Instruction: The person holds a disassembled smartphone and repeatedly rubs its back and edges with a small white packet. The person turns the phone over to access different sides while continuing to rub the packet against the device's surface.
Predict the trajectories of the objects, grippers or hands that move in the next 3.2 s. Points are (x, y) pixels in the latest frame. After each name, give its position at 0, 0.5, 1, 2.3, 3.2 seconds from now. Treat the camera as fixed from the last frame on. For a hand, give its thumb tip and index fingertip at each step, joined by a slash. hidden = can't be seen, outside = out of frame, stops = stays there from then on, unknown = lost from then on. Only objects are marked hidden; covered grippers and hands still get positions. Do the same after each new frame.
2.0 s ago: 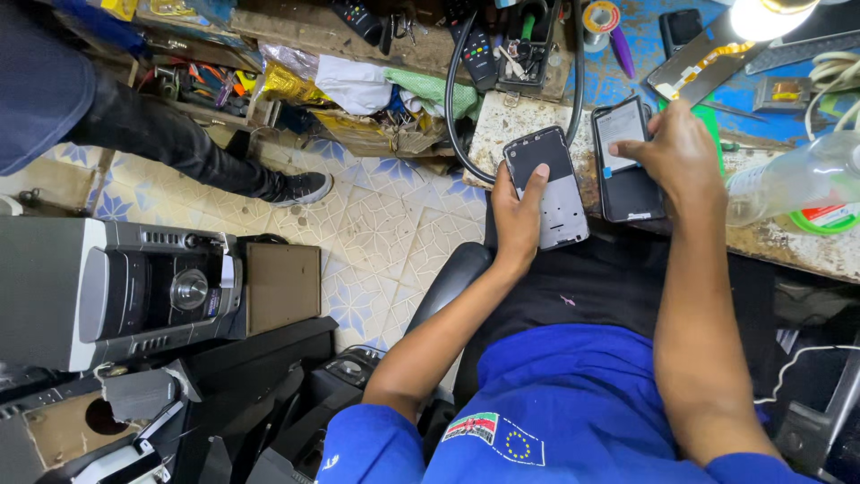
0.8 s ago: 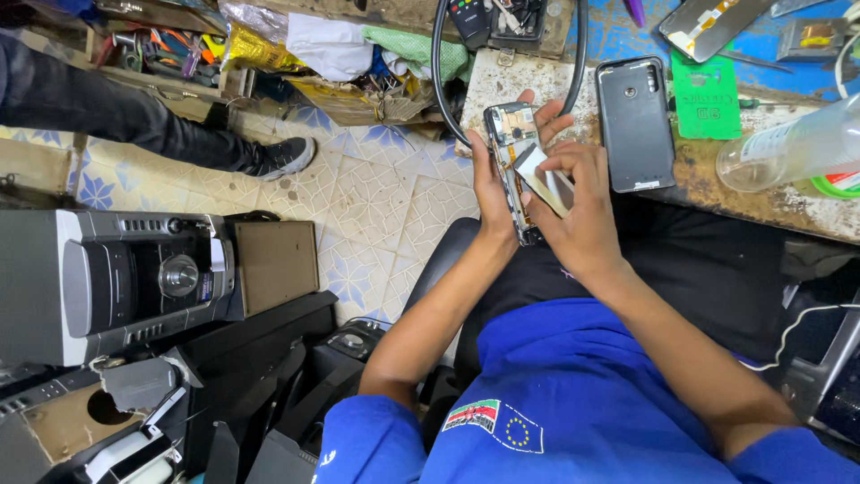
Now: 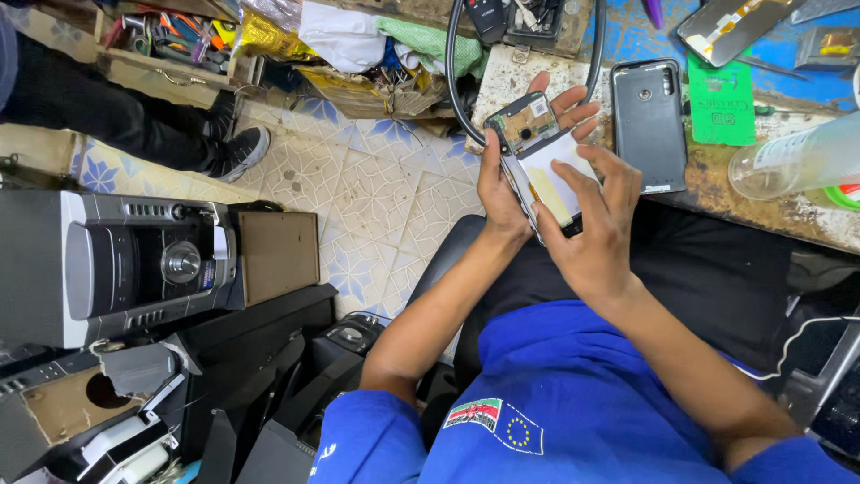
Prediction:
disassembled smartphone: (539, 167) (538, 170) (544, 170) (552, 155) (614, 117)
phone battery with blue tab: (559, 179) (583, 178) (565, 175) (560, 169) (605, 136)
left hand: (489, 132)/(544, 78) (489, 131)/(543, 80) (493, 132)/(550, 81) (509, 124)/(576, 80) (597, 163)/(573, 105)
right hand: (538, 197)/(557, 166) (629, 172)/(610, 163) (582, 175)/(601, 149) (559, 188)/(553, 169) (597, 177)/(602, 155)

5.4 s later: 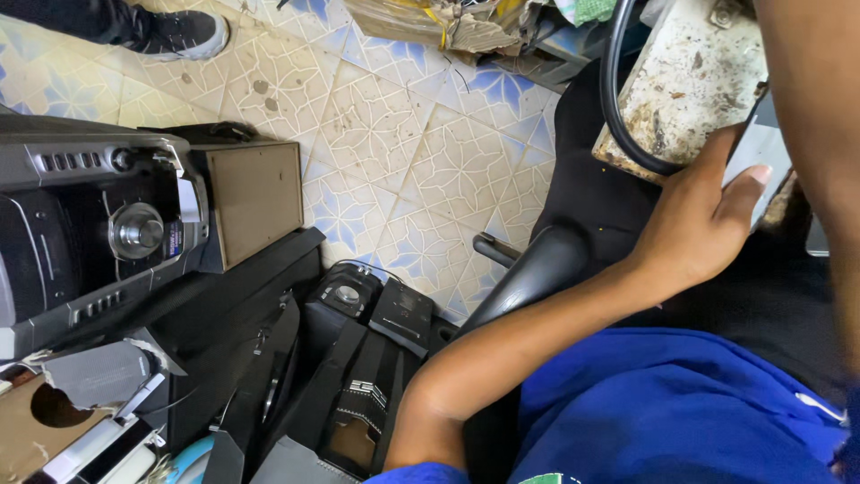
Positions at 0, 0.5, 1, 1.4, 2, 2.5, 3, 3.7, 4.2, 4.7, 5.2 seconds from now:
disassembled smartphone: (762, 155) (744, 179) (770, 162) (799, 245) (833, 202) outside outside outside outside outside outside
white and blue packet: hidden hidden hidden outside outside outside outside outside (809, 182) outside outside
left hand: (756, 176)/(756, 140) (749, 188)/(747, 154) (760, 184)/(776, 153) (840, 210)/(851, 166) (826, 236)/(818, 163) outside outside outside/(770, 122) (813, 217)/(799, 186) (805, 249)/(795, 276) (823, 240)/outside

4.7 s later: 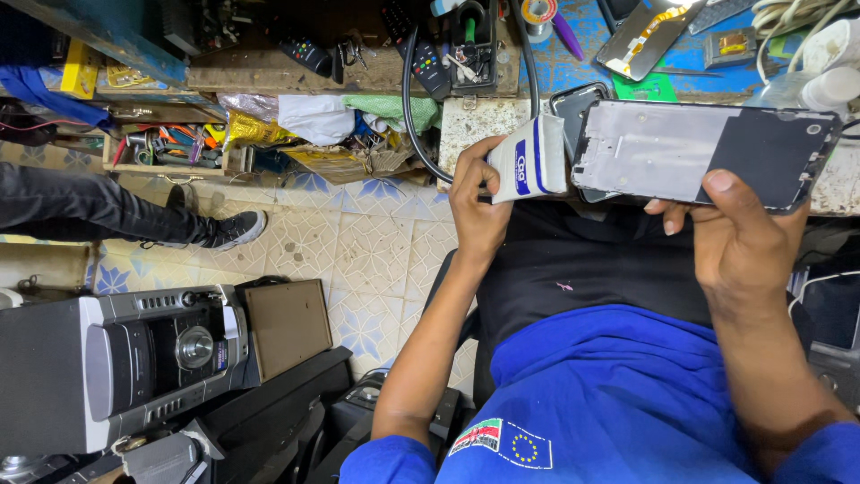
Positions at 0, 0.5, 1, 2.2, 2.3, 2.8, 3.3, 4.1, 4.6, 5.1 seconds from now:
disassembled smartphone: (703, 155) (677, 171) (679, 166) (674, 160) (670, 162) (669, 166) (664, 158) (648, 164) (640, 171) (635, 182)
white and blue packet: (527, 161) (528, 172) (548, 183) (554, 187) (550, 189) (551, 204) (548, 204) (543, 199) (540, 194) (534, 200)
left hand: (502, 183)/(490, 195) (516, 176)/(495, 146) (531, 194)/(528, 143) (568, 212)/(548, 147) (591, 231)/(548, 149) (589, 234)/(555, 158) (588, 234)/(557, 159) (584, 225)/(555, 157) (577, 214)/(547, 156) (583, 223)/(559, 159)
right hand: (711, 178)/(726, 131) (675, 185)/(689, 183) (692, 179)/(701, 172) (675, 173)/(670, 195) (677, 176)/(665, 193) (689, 177)/(676, 198) (681, 170)/(674, 173) (660, 181)/(647, 193) (657, 191)/(644, 207) (636, 191)/(641, 215)

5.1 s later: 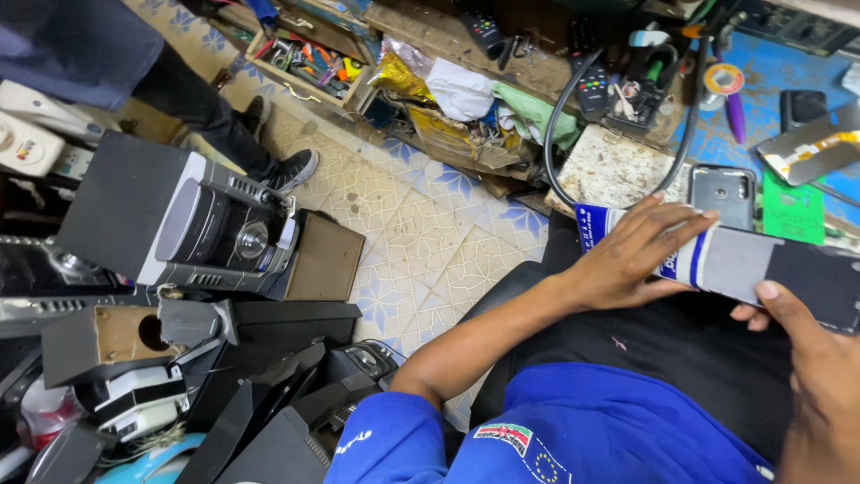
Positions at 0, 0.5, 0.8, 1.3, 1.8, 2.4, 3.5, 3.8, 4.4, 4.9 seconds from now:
disassembled smartphone: (766, 273) (794, 253) (660, 267) (641, 277) (644, 273) (643, 274) (648, 275) (646, 269) (645, 269) (640, 264)
white and blue packet: (658, 246) (686, 154) (588, 175) (577, 172) (585, 176) (583, 174) (588, 176) (595, 177) (610, 192) (612, 194)
left hand: (694, 288)/(709, 218) (636, 227)/(579, 161) (574, 186)/(621, 143) (564, 171)/(602, 142) (576, 168)/(622, 155) (578, 170)/(614, 150) (588, 175)/(624, 155) (592, 178)/(633, 159) (603, 191)/(656, 179) (607, 194)/(657, 180)
right hand: (763, 282)/(757, 306) (781, 284)/(788, 248) (650, 297)/(651, 283) (655, 304)/(647, 311) (667, 305)/(655, 306) (667, 302)/(653, 302) (674, 297)/(651, 296) (674, 291)/(651, 292) (653, 292)/(638, 274) (637, 286)/(634, 271)

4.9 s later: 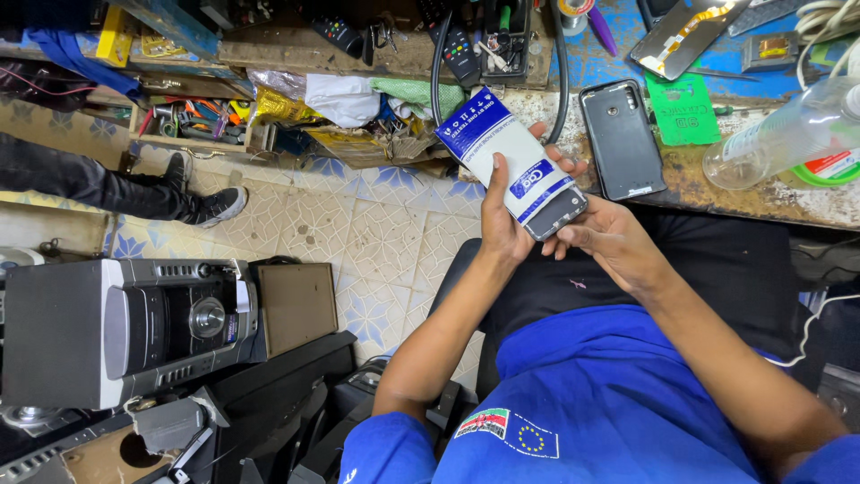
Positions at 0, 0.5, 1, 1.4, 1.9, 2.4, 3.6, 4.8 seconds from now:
disassembled smartphone: (555, 212) (564, 215) (552, 225) (560, 213) (559, 225) (547, 230) (539, 235) (541, 225)
white and blue packet: (505, 155) (502, 158) (497, 167) (497, 163) (502, 180) (492, 178) (490, 175) (483, 166)
left hand: (499, 158)/(542, 125) (475, 159)/(517, 108) (459, 146)/(500, 124) (464, 142)/(501, 117) (474, 153)/(508, 137) (453, 156)/(497, 135) (457, 153)/(505, 141) (444, 154)/(506, 131)
right hand: (560, 234)/(554, 220) (582, 217)/(568, 221) (565, 230)/(556, 238) (571, 215)/(565, 223) (566, 236)/(558, 229) (555, 247)/(547, 239) (544, 253)/(527, 228) (537, 254)/(549, 215)

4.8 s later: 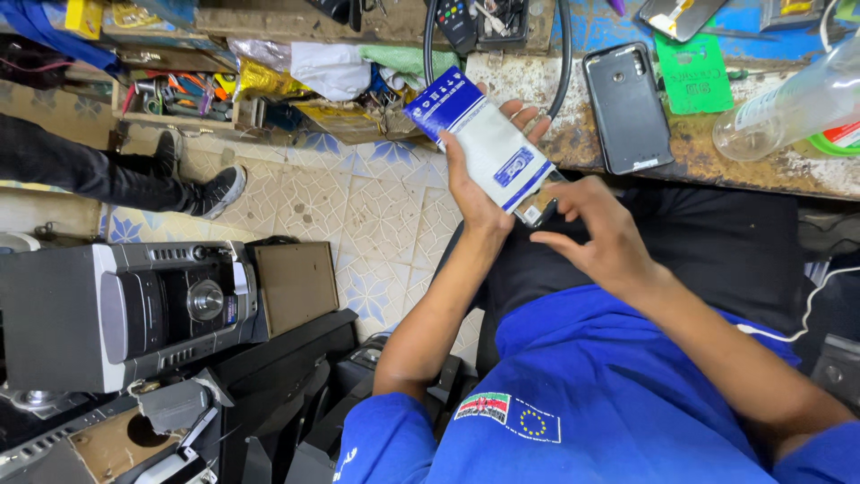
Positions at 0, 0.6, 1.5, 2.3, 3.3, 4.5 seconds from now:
disassembled smartphone: (540, 202) (553, 216) (549, 221) hidden hidden hidden
white and blue packet: (478, 140) (484, 155) (493, 157) (498, 145) (520, 145) (563, 159)
left hand: (436, 128)/(502, 100) (416, 135)/(449, 69) (437, 136)/(485, 81) (465, 132)/(502, 85) (510, 134)/(541, 97) (478, 122)/(488, 87)
right hand: (535, 232)/(548, 191) (566, 230)/(556, 226) (548, 222)/(540, 220) (555, 203)/(566, 178) (574, 188)/(583, 176) (626, 189)/(623, 176)

